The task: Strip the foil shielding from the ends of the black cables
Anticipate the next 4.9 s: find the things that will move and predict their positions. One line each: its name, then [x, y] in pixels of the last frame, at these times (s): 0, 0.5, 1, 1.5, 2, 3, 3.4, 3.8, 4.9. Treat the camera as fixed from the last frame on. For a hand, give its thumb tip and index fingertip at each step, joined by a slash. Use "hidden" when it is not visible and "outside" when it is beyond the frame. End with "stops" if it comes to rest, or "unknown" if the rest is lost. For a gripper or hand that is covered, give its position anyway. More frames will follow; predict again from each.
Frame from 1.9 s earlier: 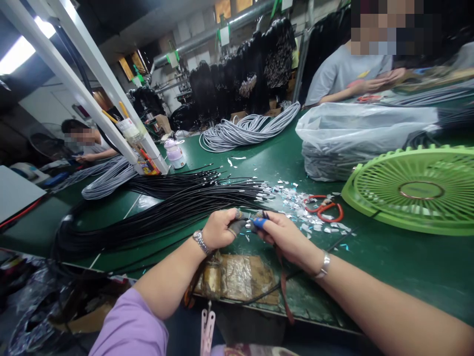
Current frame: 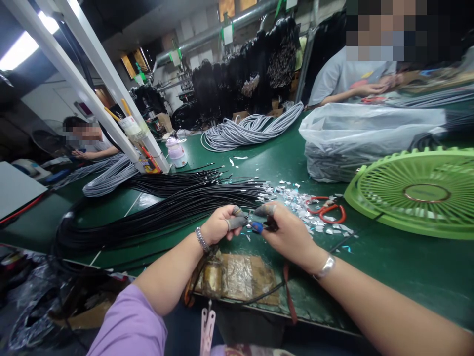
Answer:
small black snips with red strap: [271, 226] [271, 229] [268, 226] [285, 221] [276, 227] [271, 229] [272, 231] [272, 231] [269, 225]
left hand: [251, 220]/[241, 221] [256, 228]/[245, 228] [253, 227]/[243, 227] [243, 209]/[242, 215] [248, 220]/[243, 222] [248, 214]/[239, 218] [251, 217]/[241, 221] [250, 217]/[241, 222] [252, 223]/[245, 227]
right hand: [263, 224]/[254, 216] [257, 224]/[261, 232] [261, 226]/[266, 228] [262, 207]/[268, 211] [251, 214]/[257, 222] [259, 221]/[251, 217] [259, 223]/[248, 220] [257, 222]/[248, 222] [250, 224]/[249, 221]

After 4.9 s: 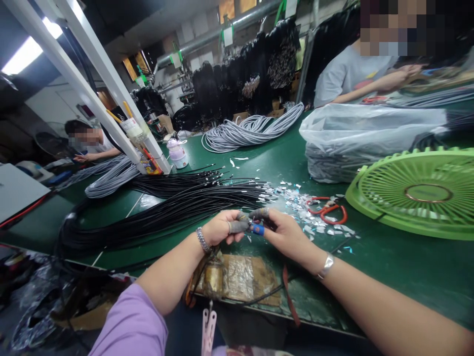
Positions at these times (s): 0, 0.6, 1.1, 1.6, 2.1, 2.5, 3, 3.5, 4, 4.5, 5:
small black snips with red strap: [270, 225] [271, 226] [276, 228] [271, 229] [274, 230] [273, 230] [270, 230] [265, 237] [269, 229] [277, 227] [276, 226]
right hand: [251, 225]/[250, 222] [258, 223]/[254, 222] [254, 217]/[261, 224] [261, 222]/[257, 225] [248, 221]/[258, 226] [247, 225]/[254, 225] [264, 224]/[263, 229] [263, 226]/[260, 231] [261, 226]/[256, 223] [255, 224]/[261, 228] [253, 224]/[262, 226]

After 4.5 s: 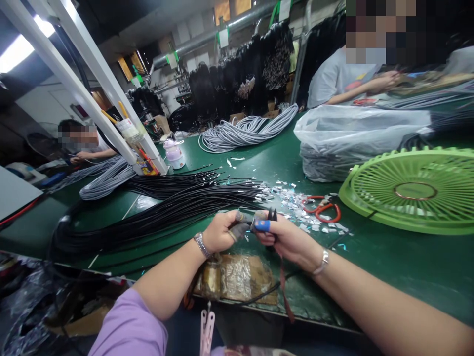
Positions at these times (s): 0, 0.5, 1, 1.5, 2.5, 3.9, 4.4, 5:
small black snips with red strap: [273, 226] [273, 225] [272, 230] [286, 228] [262, 239] [271, 229] [269, 229] [266, 233]
black cable: [247, 222] [248, 220] [245, 222] [241, 212] [245, 216] stops
left hand: [250, 227]/[247, 229] [250, 222]/[242, 226] [248, 230]/[242, 231] [245, 216]/[234, 220] [249, 216]/[240, 221] [246, 216]/[237, 220] [251, 227]/[242, 228] [249, 220]/[240, 223]
right hand: [253, 224]/[258, 228] [250, 224]/[259, 226] [247, 232]/[259, 236] [259, 215]/[270, 221] [244, 237]/[248, 237] [248, 217]/[252, 222] [245, 216]/[251, 225] [247, 213]/[249, 228]

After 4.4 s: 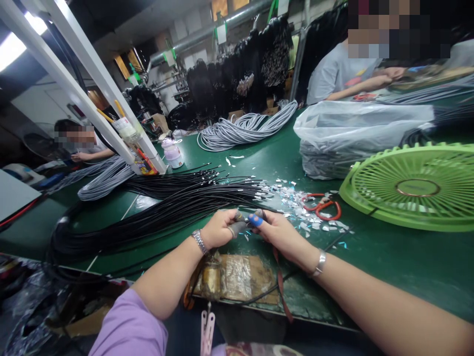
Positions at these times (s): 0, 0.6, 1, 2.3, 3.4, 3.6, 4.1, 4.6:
left hand: [251, 226]/[241, 227] [249, 219]/[239, 223] [246, 221]/[240, 224] [250, 217]/[239, 221] [242, 223]/[242, 223] [240, 220]/[241, 221] [242, 224]/[241, 221] [249, 232]/[246, 241]
right hand: [244, 215]/[251, 224] [246, 213]/[249, 227] [246, 224]/[251, 228] [242, 232]/[248, 233] [243, 218]/[249, 220] [250, 217]/[255, 224] [247, 217]/[249, 222] [248, 230]/[250, 232]

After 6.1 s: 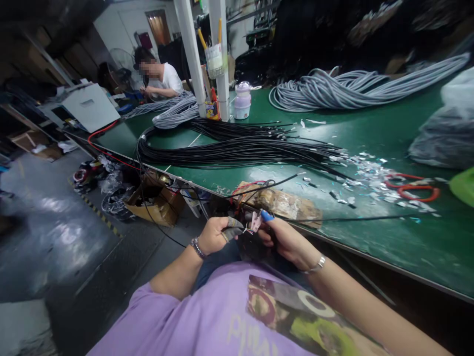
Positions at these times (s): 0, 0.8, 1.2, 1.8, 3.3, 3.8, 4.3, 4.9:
small black snips with red strap: [270, 233] [268, 234] [277, 238] [294, 239] hidden hidden hidden [344, 167]
black cable: [240, 229] [246, 232] [246, 234] [178, 249] [178, 249] [178, 249] [178, 249] hidden
black cable: [267, 186] [267, 186] [267, 186] [253, 188] hidden [40, 275] [197, 177] [323, 145]
left hand: [244, 229]/[243, 232] [248, 231]/[246, 236] [248, 234]/[245, 239] [248, 191]/[250, 178] unknown
right hand: [259, 210]/[259, 231] [258, 211]/[259, 225] [270, 216]/[262, 235] [277, 232]/[274, 241] unknown

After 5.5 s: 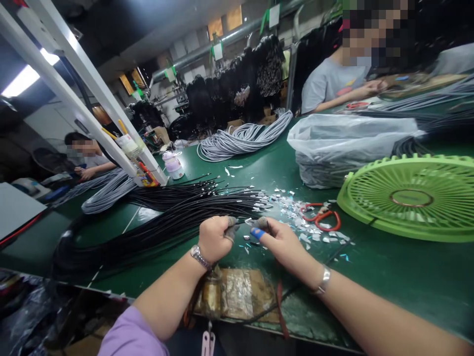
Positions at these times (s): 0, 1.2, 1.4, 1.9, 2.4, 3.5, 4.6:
small black snips with red strap: [270, 233] [264, 246] [275, 227] [272, 233] [266, 240] [271, 233] [268, 232]
left hand: [236, 227]/[237, 225] [228, 233]/[236, 233] [230, 228]/[236, 226] [235, 230]/[237, 229] [235, 231]/[242, 225] [248, 224]/[239, 233] [244, 229]/[237, 231]
right hand: [248, 228]/[252, 234] [242, 244]/[250, 241] [253, 226]/[254, 221] [247, 227]/[251, 226] [248, 239]/[255, 243] [248, 224]/[253, 226] [259, 228]/[257, 224]

